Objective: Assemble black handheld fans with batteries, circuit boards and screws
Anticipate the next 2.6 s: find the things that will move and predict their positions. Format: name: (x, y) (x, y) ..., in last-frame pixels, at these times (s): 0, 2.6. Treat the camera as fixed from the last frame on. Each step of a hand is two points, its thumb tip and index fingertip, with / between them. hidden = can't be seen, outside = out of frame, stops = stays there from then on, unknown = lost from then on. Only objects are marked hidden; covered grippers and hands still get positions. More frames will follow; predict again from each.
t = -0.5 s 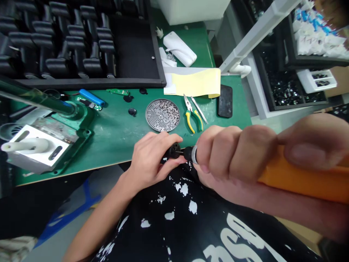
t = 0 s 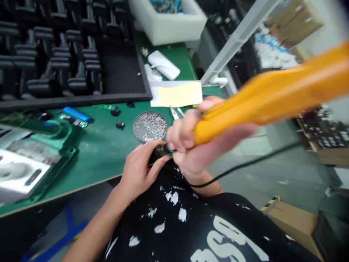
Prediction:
orange electric screwdriver: (256, 100) (284, 154)
black handheld fan body: (159, 151) (154, 145)
left hand: (168, 157)/(166, 146) (162, 141)/(163, 142)

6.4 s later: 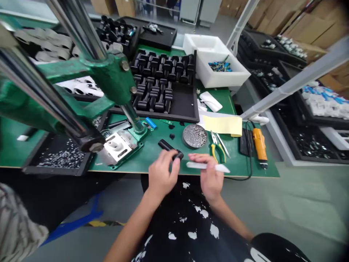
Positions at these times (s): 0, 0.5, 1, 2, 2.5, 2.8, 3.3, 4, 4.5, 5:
black handheld fan body: (171, 151) (176, 147) (176, 157) stops
white utility knife: (207, 167) (205, 157) (192, 160) (192, 160) (192, 160) (197, 156) (195, 160) (194, 159) stops
left hand: (178, 161)/(179, 154) (171, 158)/(176, 150) (175, 160)/(177, 153) (175, 161)/(180, 147) (176, 161)/(181, 146) (176, 162)/(179, 148) (175, 161)/(176, 155) (174, 161)/(176, 154) (175, 161)/(177, 153) (175, 160)/(179, 151)
right hand: (207, 160)/(195, 162) (206, 160)/(201, 156) (196, 162)/(194, 161) (199, 160)/(193, 159) (197, 161)/(195, 161) (199, 160)/(195, 157) (198, 162)/(200, 161) (197, 161)/(200, 162) (195, 160)/(202, 161) (194, 160)/(200, 159)

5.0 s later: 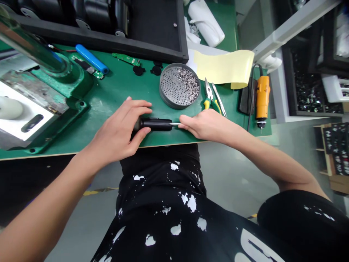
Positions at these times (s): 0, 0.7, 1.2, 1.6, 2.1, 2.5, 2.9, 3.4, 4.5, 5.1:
white utility knife: (177, 124) (161, 122) (166, 107) (183, 125) (176, 122) (179, 128) (179, 128) (170, 139) (180, 129) (168, 121)
left hand: (150, 130)/(154, 114) (149, 133)/(151, 98) (148, 132)/(148, 109) (153, 131)/(152, 124) (150, 126)/(155, 115) (149, 125)/(154, 115) (148, 124)/(157, 112) (149, 125)/(156, 107) (150, 125)/(154, 103) (152, 130)/(157, 109)
right hand: (180, 127)/(187, 125) (161, 126)/(173, 123) (168, 116)/(173, 116) (178, 135)/(178, 123) (180, 126)/(177, 124) (185, 131)/(182, 129) (188, 133)/(186, 134) (177, 140)/(176, 136) (185, 131)/(192, 135) (173, 125)/(179, 123)

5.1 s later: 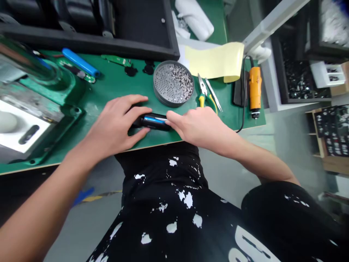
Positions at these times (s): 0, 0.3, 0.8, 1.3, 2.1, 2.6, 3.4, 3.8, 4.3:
black handheld fan body: (150, 122) (146, 117) (167, 119) (50, 141) (166, 120) (158, 112) (160, 112) (148, 104) (159, 101)
black fan cover with round grille: hidden hidden hidden (137, 92) (118, 90) stops
blue cylindrical battery: (154, 121) (149, 112) (115, 112) (34, 114) (162, 145) (161, 140) (165, 138) (155, 122) (165, 124)
white utility knife: (165, 119) (216, 82) (222, 92) stops
dark adhesive foam strip: hidden hidden hidden (39, 114) hidden hidden hidden (158, 122) (168, 124)
left hand: (150, 129)/(152, 107) (146, 124)/(145, 111) (168, 126)/(169, 126) (11, 120)/(69, 113) (148, 138)/(151, 121) (152, 125)/(171, 122) (152, 117)/(168, 119) (141, 98)/(157, 116) (153, 103)/(168, 115)
right hand: (170, 122)/(176, 120) (219, 84)/(215, 90) (179, 111)/(175, 97) (142, 124)/(122, 107) (164, 108)/(154, 82) (163, 123)/(142, 92) (163, 125)/(148, 97) (159, 146)/(152, 102) (168, 142)/(163, 106)

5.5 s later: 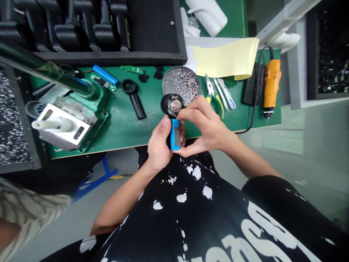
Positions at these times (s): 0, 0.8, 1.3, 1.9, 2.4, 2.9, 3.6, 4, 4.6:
black handheld fan body: (173, 115) (167, 114) (166, 114) (174, 129) (166, 115) (156, 108) (159, 108) (153, 109) (136, 120)
blue cylindrical battery: (175, 135) (174, 129) (172, 128) (173, 134) (174, 139) (167, 120) (168, 118) (171, 129) (177, 138)
dark adhesive foam strip: (177, 135) hidden hidden hidden hidden hidden hidden hidden (170, 137)
left hand: (162, 113)/(179, 128) (164, 123)/(177, 123) (163, 122)/(178, 124) (175, 141)/(180, 132) (158, 124)/(177, 124) (159, 121)/(168, 112) (164, 123)/(163, 110) (155, 121)/(162, 111) (128, 119)/(150, 115)
right hand: (175, 149)/(172, 118) (167, 141)/(167, 114) (170, 139)/(165, 116) (175, 139)/(163, 121) (181, 133)/(164, 111) (169, 131)/(166, 107) (168, 129)/(166, 109) (168, 137)/(175, 123) (176, 143)/(185, 131)

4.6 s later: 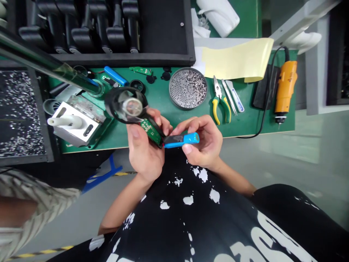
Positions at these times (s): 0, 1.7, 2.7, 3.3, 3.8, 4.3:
black handheld fan body: (142, 122) hidden (150, 106) (139, 107) (128, 107) (110, 108)
blue cylindrical battery: (182, 140) (160, 144) (179, 149) (170, 150) (163, 151) (141, 149)
right hand: (180, 146)/(190, 134) (166, 138)/(163, 137) (226, 116)/(221, 117) unknown

